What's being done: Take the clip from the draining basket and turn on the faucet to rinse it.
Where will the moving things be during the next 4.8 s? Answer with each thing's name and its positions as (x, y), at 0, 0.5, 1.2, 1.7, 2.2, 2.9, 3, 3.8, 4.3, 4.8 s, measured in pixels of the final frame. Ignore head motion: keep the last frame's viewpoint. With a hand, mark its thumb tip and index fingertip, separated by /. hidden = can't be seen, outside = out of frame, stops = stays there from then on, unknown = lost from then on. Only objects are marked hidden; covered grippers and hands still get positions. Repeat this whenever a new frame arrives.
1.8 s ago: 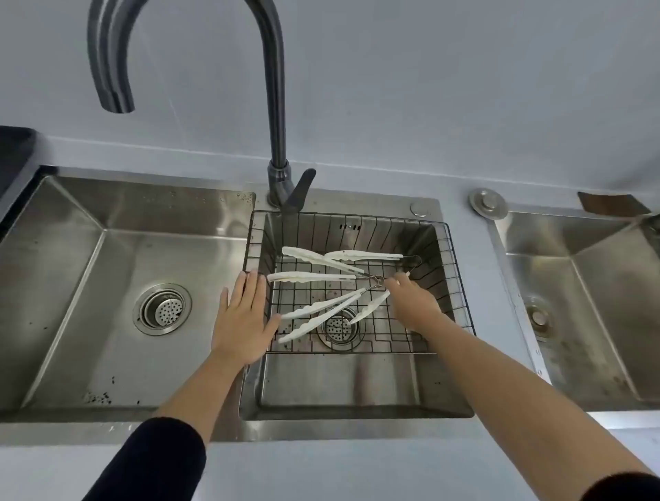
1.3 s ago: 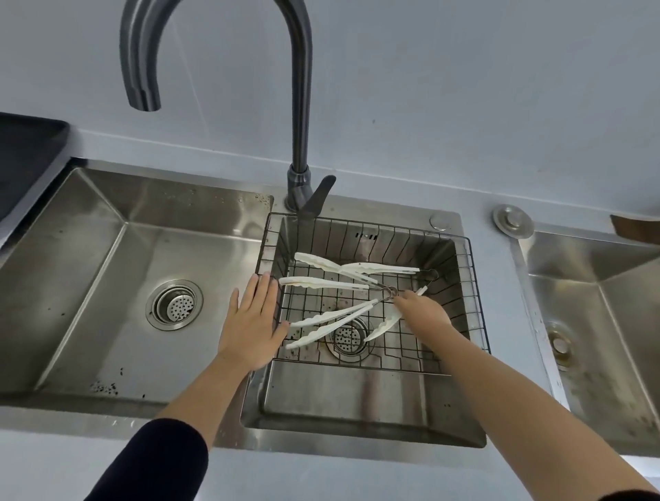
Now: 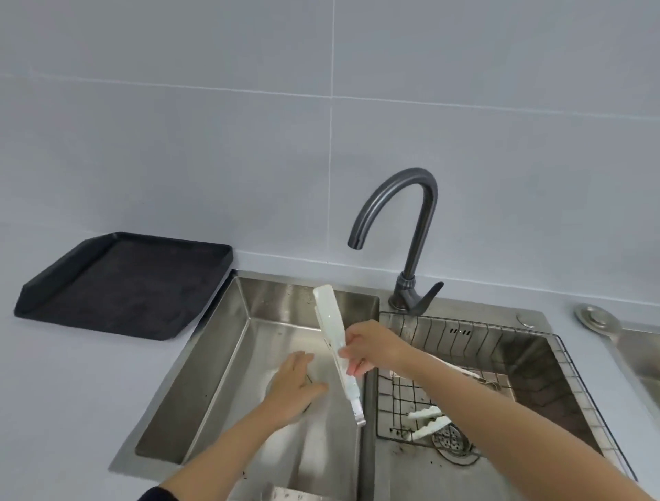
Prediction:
white tongs: (338, 349) (295, 345) (314, 327) (319, 326) (316, 326) (319, 328) (319, 329) (330, 327) (342, 325) (337, 337)
left hand: (329, 381)/(313, 351) (309, 347)/(302, 355) (320, 329)/(322, 337) (326, 327)/(326, 334) (324, 328)/(324, 336) (326, 328)/(328, 335) (327, 327)/(329, 334) (337, 330)/(337, 334) (346, 326)/(348, 338) (343, 338)/(341, 342)
right hand: (341, 352)/(347, 354) (297, 336)/(298, 338) (428, 274)/(433, 290) (433, 288)/(424, 290) (427, 293)/(419, 296) (439, 294)/(425, 298) (439, 294)/(424, 299) (400, 291)/(400, 280) (339, 324)/(327, 321) (343, 316)/(351, 314)

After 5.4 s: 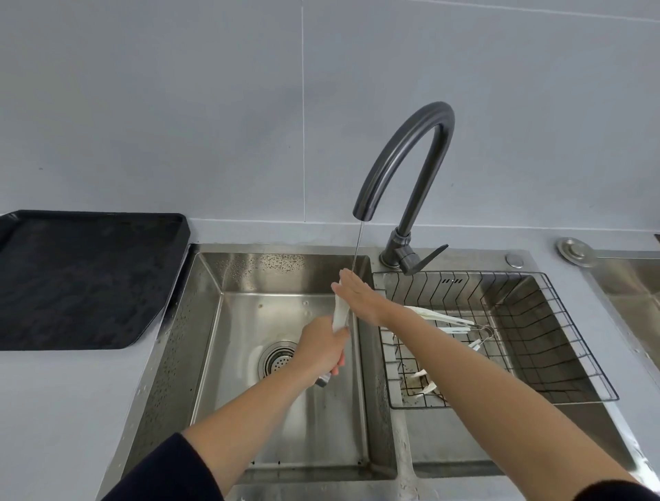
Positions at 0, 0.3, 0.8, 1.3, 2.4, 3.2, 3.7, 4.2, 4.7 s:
white tongs: (337, 324) (328, 318) (332, 312) (322, 318) (341, 301) (329, 326) (330, 329) (329, 332) (314, 318)
left hand: (343, 322)/(336, 323) (336, 313)/(336, 325) (336, 317)/(338, 326) (339, 317)/(339, 304) (354, 288)/(359, 299) (337, 311)/(349, 322) (335, 319)/(344, 328) (346, 324)/(347, 331) (334, 317)/(336, 331)
right hand: (337, 289)/(341, 278) (331, 285)/(325, 300) (337, 253)/(327, 258) (338, 293)/(340, 284) (359, 292)/(350, 293) (329, 305)/(330, 288) (323, 298)/(334, 283) (330, 294)/(340, 279) (358, 251)/(347, 267)

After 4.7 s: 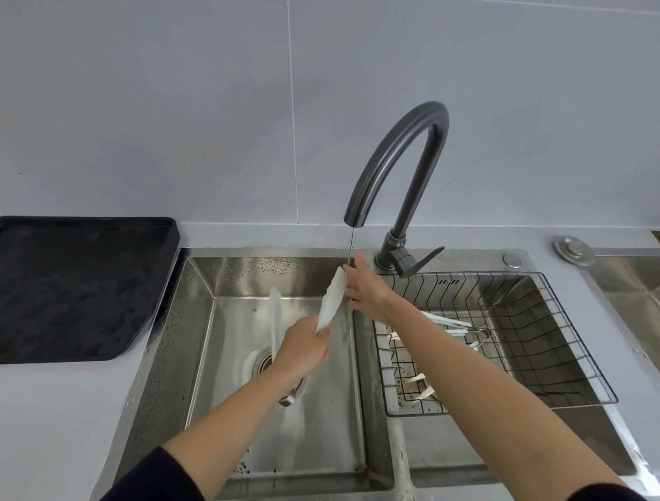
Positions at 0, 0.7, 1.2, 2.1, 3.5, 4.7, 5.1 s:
white tongs: (307, 325) (299, 297) (301, 287) (285, 278) (293, 281) (295, 319) (289, 316)
left hand: (328, 323)/(330, 338) (292, 322)/(292, 320) (272, 294)/(274, 310) (251, 286)/(263, 285) (265, 274)/(263, 273) (264, 339)/(275, 348) (257, 336)/(266, 345)
right hand: (352, 254)/(341, 270) (348, 284)/(342, 270) (345, 286)/(348, 277) (335, 274)/(325, 276) (344, 275)/(333, 294) (339, 287)/(343, 290) (331, 290)/(328, 286)

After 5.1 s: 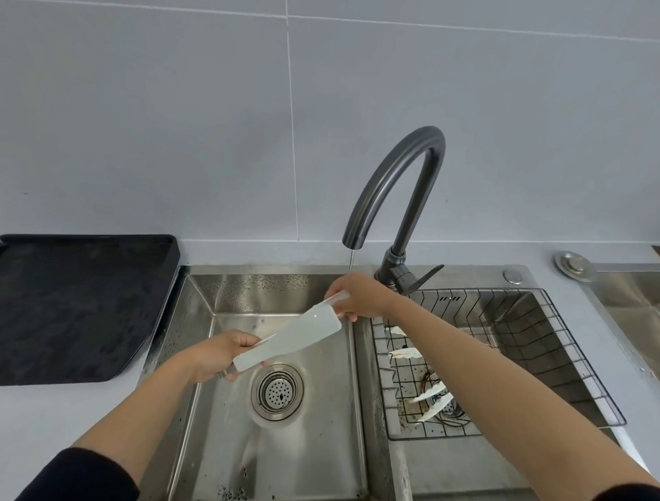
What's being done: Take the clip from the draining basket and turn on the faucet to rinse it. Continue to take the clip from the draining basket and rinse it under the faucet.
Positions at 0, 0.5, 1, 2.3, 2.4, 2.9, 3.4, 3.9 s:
white tongs: (289, 336) (284, 332) (279, 355) (318, 436) stops
white tongs: (431, 376) (431, 376) (431, 376) (431, 376) (431, 376) (453, 367) (449, 366) (484, 358)
left hand: (256, 357)/(265, 366) (263, 342)/(258, 356) (255, 359)/(253, 376) (307, 447)/(301, 437) (314, 428)/(308, 411) (396, 382)/(391, 345) (403, 383)/(394, 347) (398, 393)/(385, 350)
right hand: (330, 310)/(327, 305) (333, 298)/(321, 289) (325, 353)/(328, 329) (333, 395)/(330, 416) (338, 389)/(333, 401) (468, 352)/(466, 334) (472, 350)/(458, 344) (487, 348)/(487, 356)

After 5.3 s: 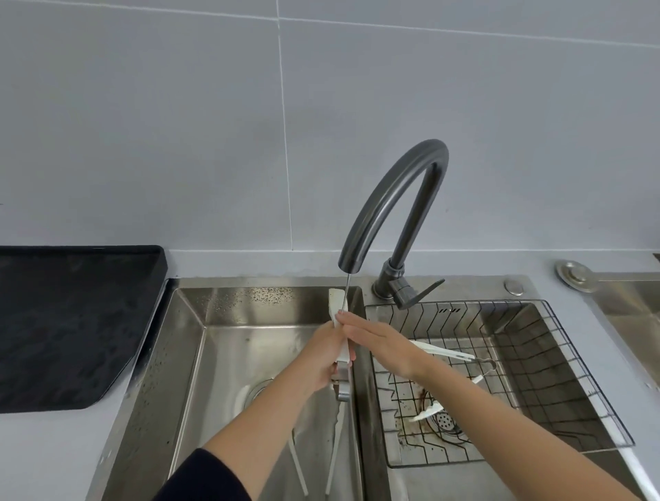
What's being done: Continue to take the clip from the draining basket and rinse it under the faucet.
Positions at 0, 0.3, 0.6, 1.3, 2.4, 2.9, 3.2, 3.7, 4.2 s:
white tongs: (340, 343) (344, 350) (352, 363) (339, 379) (304, 363) (298, 358) (312, 349) (334, 349) (332, 373)
left hand: (348, 326)/(361, 332) (354, 322)/(372, 330) (365, 344)/(369, 339) (350, 364)/(355, 371) (327, 355)/(319, 339) (290, 342)/(289, 350) (336, 335)/(332, 338) (344, 343)/(352, 345) (346, 349)/(362, 366)
right hand: (342, 327)/(333, 315) (337, 323)/(333, 306) (330, 312)/(345, 295) (327, 313)/(332, 306) (316, 326)/(327, 307) (329, 334)/(325, 329) (325, 347)/(316, 348) (343, 336)/(337, 346) (326, 345)/(330, 321)

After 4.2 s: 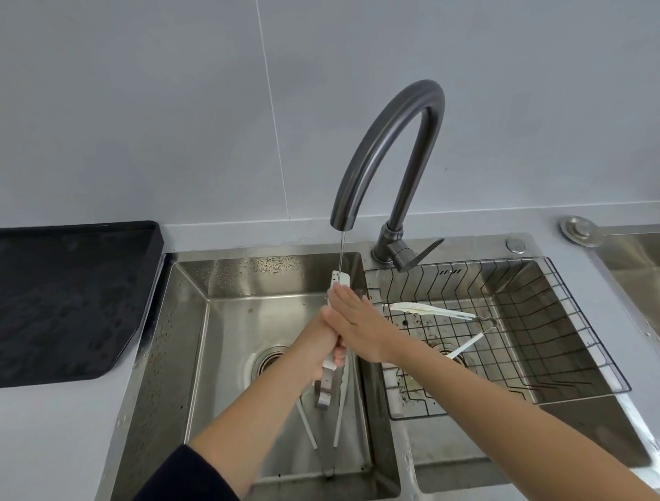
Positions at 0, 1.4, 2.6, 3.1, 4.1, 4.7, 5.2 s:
white tongs: (333, 336) (315, 322) (288, 292) (284, 283) (274, 271) (290, 297) (310, 302)
left hand: (345, 311)/(361, 327) (340, 308)/(337, 304) (273, 286)/(275, 283) (269, 284)/(274, 275) (261, 264)/(251, 245) (290, 276)/(297, 281) (343, 301)/(337, 312)
right hand: (325, 308)/(329, 286) (309, 270)/(300, 258) (326, 277)/(330, 279) (306, 285)/(345, 287) (322, 277)/(313, 273) (339, 276)/(340, 244) (335, 282)/(346, 262)

